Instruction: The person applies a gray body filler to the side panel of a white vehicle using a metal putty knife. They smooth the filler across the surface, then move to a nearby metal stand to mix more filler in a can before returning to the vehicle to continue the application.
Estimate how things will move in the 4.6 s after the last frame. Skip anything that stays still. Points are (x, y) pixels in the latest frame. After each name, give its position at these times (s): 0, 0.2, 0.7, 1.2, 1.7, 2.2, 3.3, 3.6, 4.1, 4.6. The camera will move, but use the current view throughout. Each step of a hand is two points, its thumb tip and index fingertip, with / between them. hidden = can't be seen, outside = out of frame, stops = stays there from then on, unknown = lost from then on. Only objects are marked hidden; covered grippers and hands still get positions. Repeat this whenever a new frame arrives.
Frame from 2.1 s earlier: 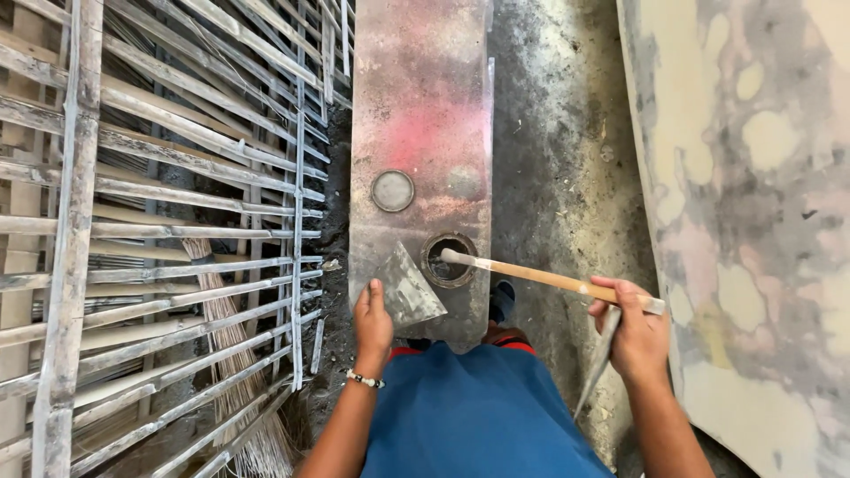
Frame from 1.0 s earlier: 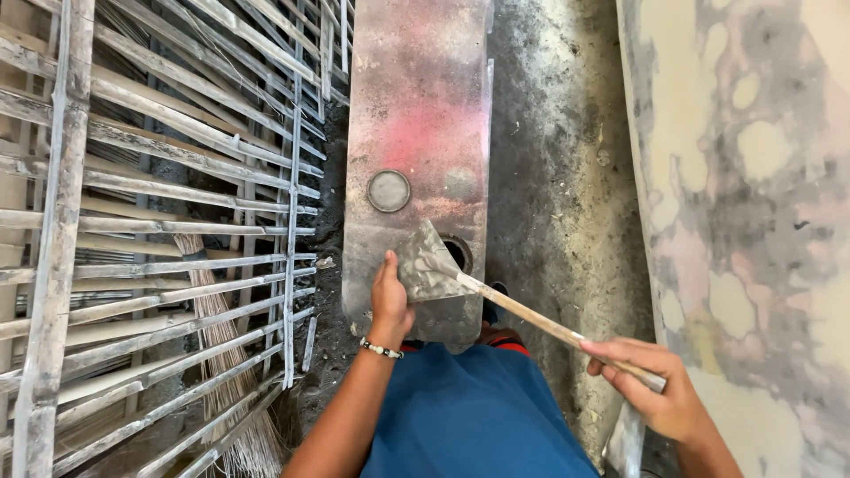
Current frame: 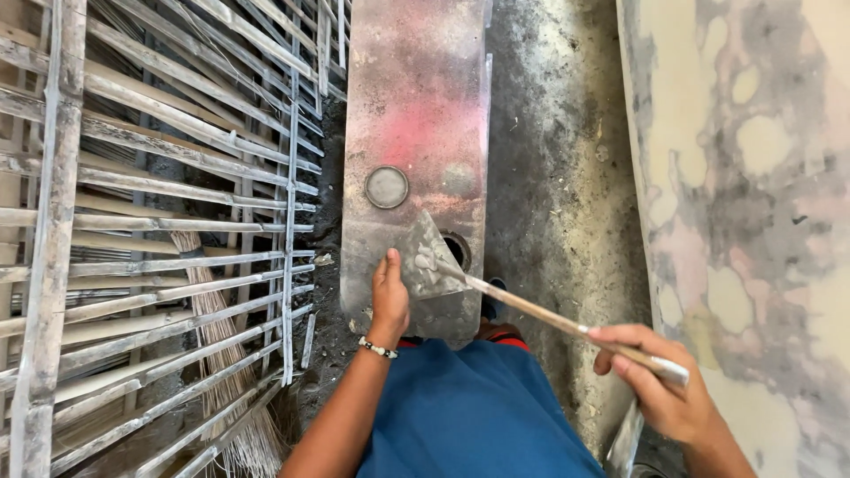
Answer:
wooden stirring stick: (558, 321) (558, 301) (549, 288) (554, 277) (471, 268) (528, 276) (538, 325) (540, 325) (531, 291) (517, 270)
mottled metal putty blade with gray filler: (428, 262) (424, 260) (424, 259) (401, 265) (389, 271) (392, 273) (414, 261) (414, 263) (411, 263) (422, 264)
dark metal putty knife: (626, 441) (623, 413) (619, 364) (598, 364) (481, 327) (553, 346) (562, 407) (568, 408) (542, 356) (525, 357)
left hand: (390, 252)/(406, 245) (380, 251)/(401, 245) (383, 250)/(404, 243) (361, 256)/(379, 249) (349, 266)/(366, 257) (356, 263)/(374, 266) (375, 249)/(390, 244) (377, 253)/(396, 254) (374, 252)/(393, 254) (381, 247)/(402, 246)
right hand: (616, 360)/(594, 334) (624, 324)/(607, 304) (633, 288)/(605, 310) (636, 281)/(606, 280) (481, 274)/(481, 264) (583, 274)/(562, 271) (588, 337)/(575, 325) (595, 337)/(578, 326) (570, 292)/(558, 287) (527, 324)/(527, 330)

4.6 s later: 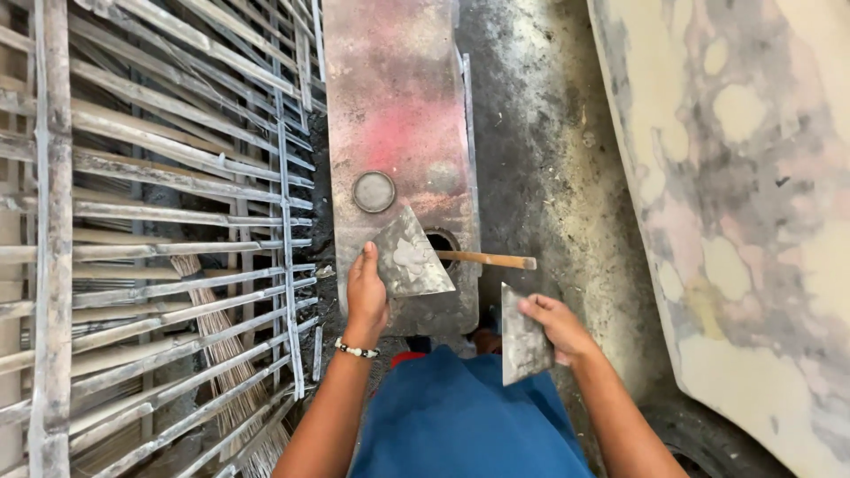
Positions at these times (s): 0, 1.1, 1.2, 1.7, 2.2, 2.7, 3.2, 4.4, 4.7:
mottled metal putty blade with gray filler: (410, 258) (636, 394) (658, 401) outside outside outside outside outside outside
dark metal putty knife: (523, 337) (678, 445) (656, 458) outside outside outside outside outside outside
left hand: (367, 245)/(389, 243) (631, 357)/(628, 362) (655, 370)/(651, 371) outside outside outside (830, 475)/outside outside outside
right hand: (521, 304)/(522, 312) (708, 463)/(689, 428) outside/(680, 451) outside outside outside outside outside outside

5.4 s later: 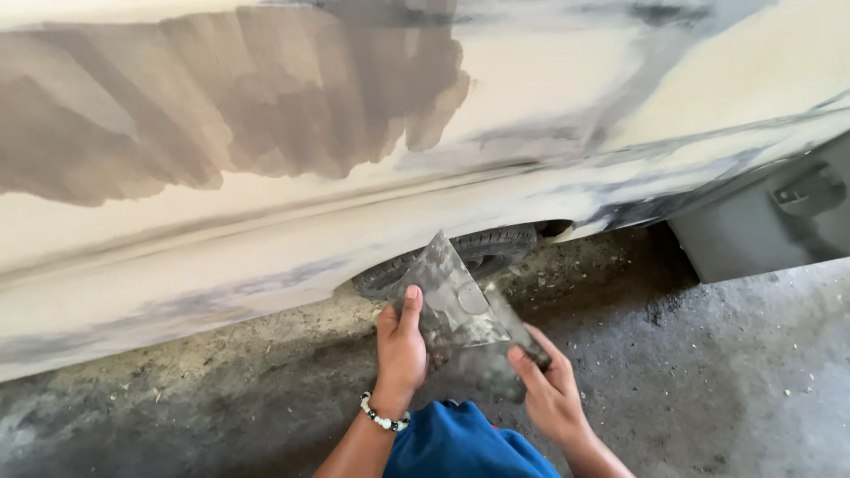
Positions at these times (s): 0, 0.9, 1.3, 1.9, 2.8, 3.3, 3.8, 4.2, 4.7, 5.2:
mottled metal putty blade with gray filler: (448, 295) (407, 260) (402, 269) (408, 272) (398, 290) (401, 286) (413, 278) (406, 276) (424, 246) (445, 246)
dark metal putty knife: (494, 348) (431, 283) (429, 297) (474, 131) (497, 137) (539, 104) (554, 68) (493, 194) (459, 238) (492, 240)
left hand: (411, 295)/(420, 323) (383, 281)/(409, 262) (364, 284)/(396, 262) (360, 279)/(390, 261) (346, 294)/(377, 296) (346, 312)/(370, 290) (358, 280)/(387, 270) (362, 281)/(380, 281) (397, 263)/(429, 248) (412, 263)/(428, 260)
right hand: (518, 352)/(509, 327) (429, 327)/(420, 271) (430, 317)/(418, 284) (489, 149)/(467, 113) (476, 156)/(469, 132) (532, 127)/(519, 104) (527, 89)/(523, 57) (499, 215)/(480, 188) (464, 275)/(447, 234) (484, 271)/(461, 241)

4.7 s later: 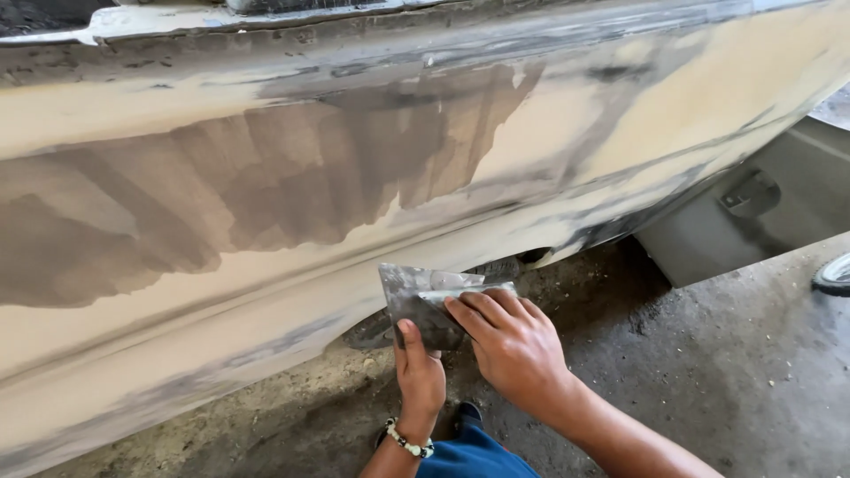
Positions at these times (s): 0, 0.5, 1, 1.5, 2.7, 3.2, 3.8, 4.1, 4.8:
mottled metal putty blade with gray filler: (422, 303) (438, 295) (443, 285) (412, 309) (422, 312) (415, 305) (453, 280) (457, 276) (461, 273)
dark metal putty knife: (465, 300) (497, 297) (525, 87) (530, 94) (555, 86) (513, 192) (538, 247) (516, 260) (561, 191)
left hand: (399, 325)/(426, 302) (409, 318)/(421, 309) (400, 299)/(428, 279) (371, 321)/(395, 302) (377, 321)/(395, 301) (371, 316)/(389, 297) (416, 288)/(440, 269) (430, 290)/(449, 270) (430, 290)/(446, 270)
right hand: (475, 335)/(454, 298) (493, 329)/(467, 301) (536, 118)/(509, 79) (519, 123)/(503, 92) (544, 107)/(533, 79) (499, 213)/(492, 190) (552, 277)/(538, 239) (527, 294)/(513, 256) (574, 219)/(549, 190)

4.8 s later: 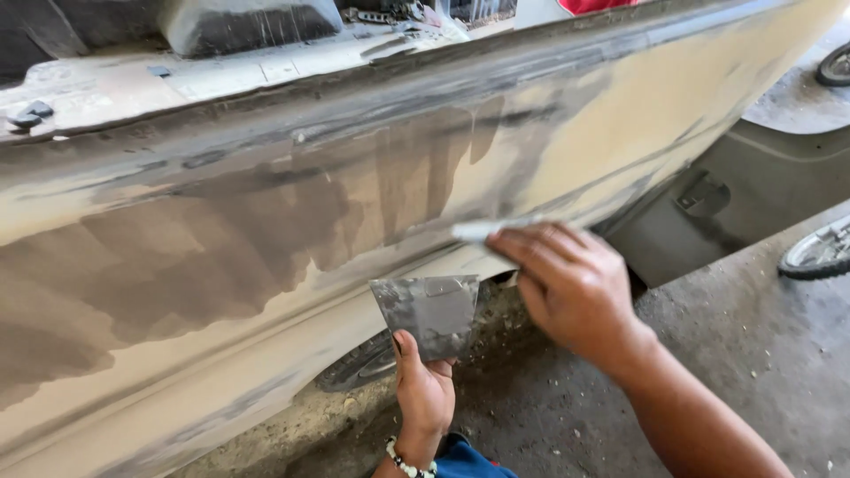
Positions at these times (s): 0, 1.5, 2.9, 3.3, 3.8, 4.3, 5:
mottled metal putty blade with gray filler: (428, 313) (410, 344) (435, 335) (403, 343) (386, 349) (387, 341) (380, 341)
dark metal putty knife: (505, 239) (532, 131) (522, 115) (477, 223) (507, 161) (508, 178) (481, 206)
left hand: (396, 336)/(413, 310) (375, 364)/(388, 335) (406, 358)/(413, 329) (370, 368)/(380, 337) (349, 373)/(359, 345) (347, 364)/(359, 330) (342, 363)/(353, 334)
right hand: (520, 265)/(492, 240) (527, 148)/(517, 130) (510, 138)/(492, 113) (472, 244)/(449, 228) (493, 176)/(480, 164) (502, 203)/(490, 187) (480, 231)/(464, 215)

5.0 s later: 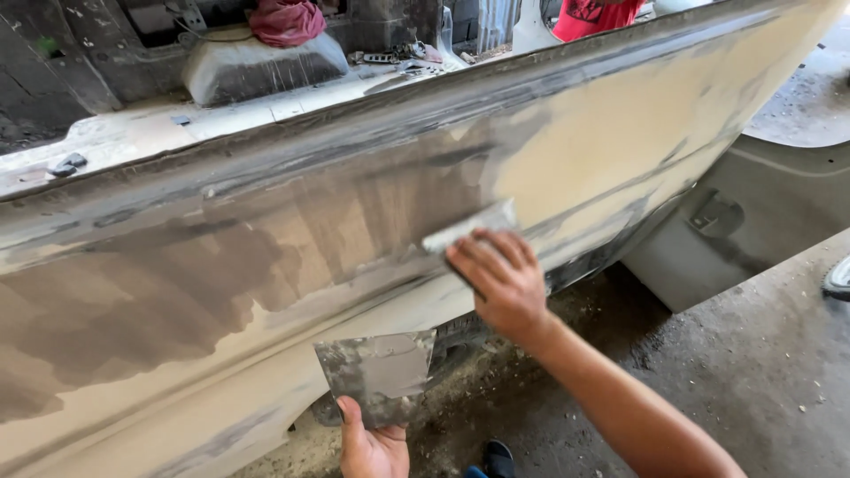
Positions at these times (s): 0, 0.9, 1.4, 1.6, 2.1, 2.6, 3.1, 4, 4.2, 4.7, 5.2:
mottled metal putty blade with gray filler: (379, 376) (384, 375) (388, 375) (385, 370) (387, 384) (377, 392) (370, 391) (419, 358) (454, 333) (483, 312) (479, 313)
dark metal putty knife: (471, 239) (488, 159) (491, 191) (476, 245) (466, 158) (454, 168) (454, 257) (514, 251) (529, 284) (533, 293) (557, 274)
left hand: (339, 401)/(353, 369) (341, 400)/(357, 365) (344, 399)/(358, 365) (341, 392)/(364, 362) (343, 408)/(363, 372) (332, 415)/(354, 377) (324, 416)/(347, 382) (384, 377)/(405, 349) (428, 351)/(439, 324) (468, 330)/(479, 304) (461, 332)/(463, 312)
right hand: (473, 263)/(453, 249) (484, 186)/(463, 165) (477, 218)/(460, 200) (476, 271)/(453, 253) (469, 198)/(434, 163) (454, 212)/(421, 173) (463, 282)/(434, 259) (523, 269)/(503, 247) (542, 308)/(513, 285) (543, 327)/(515, 296) (574, 302)/(540, 281)

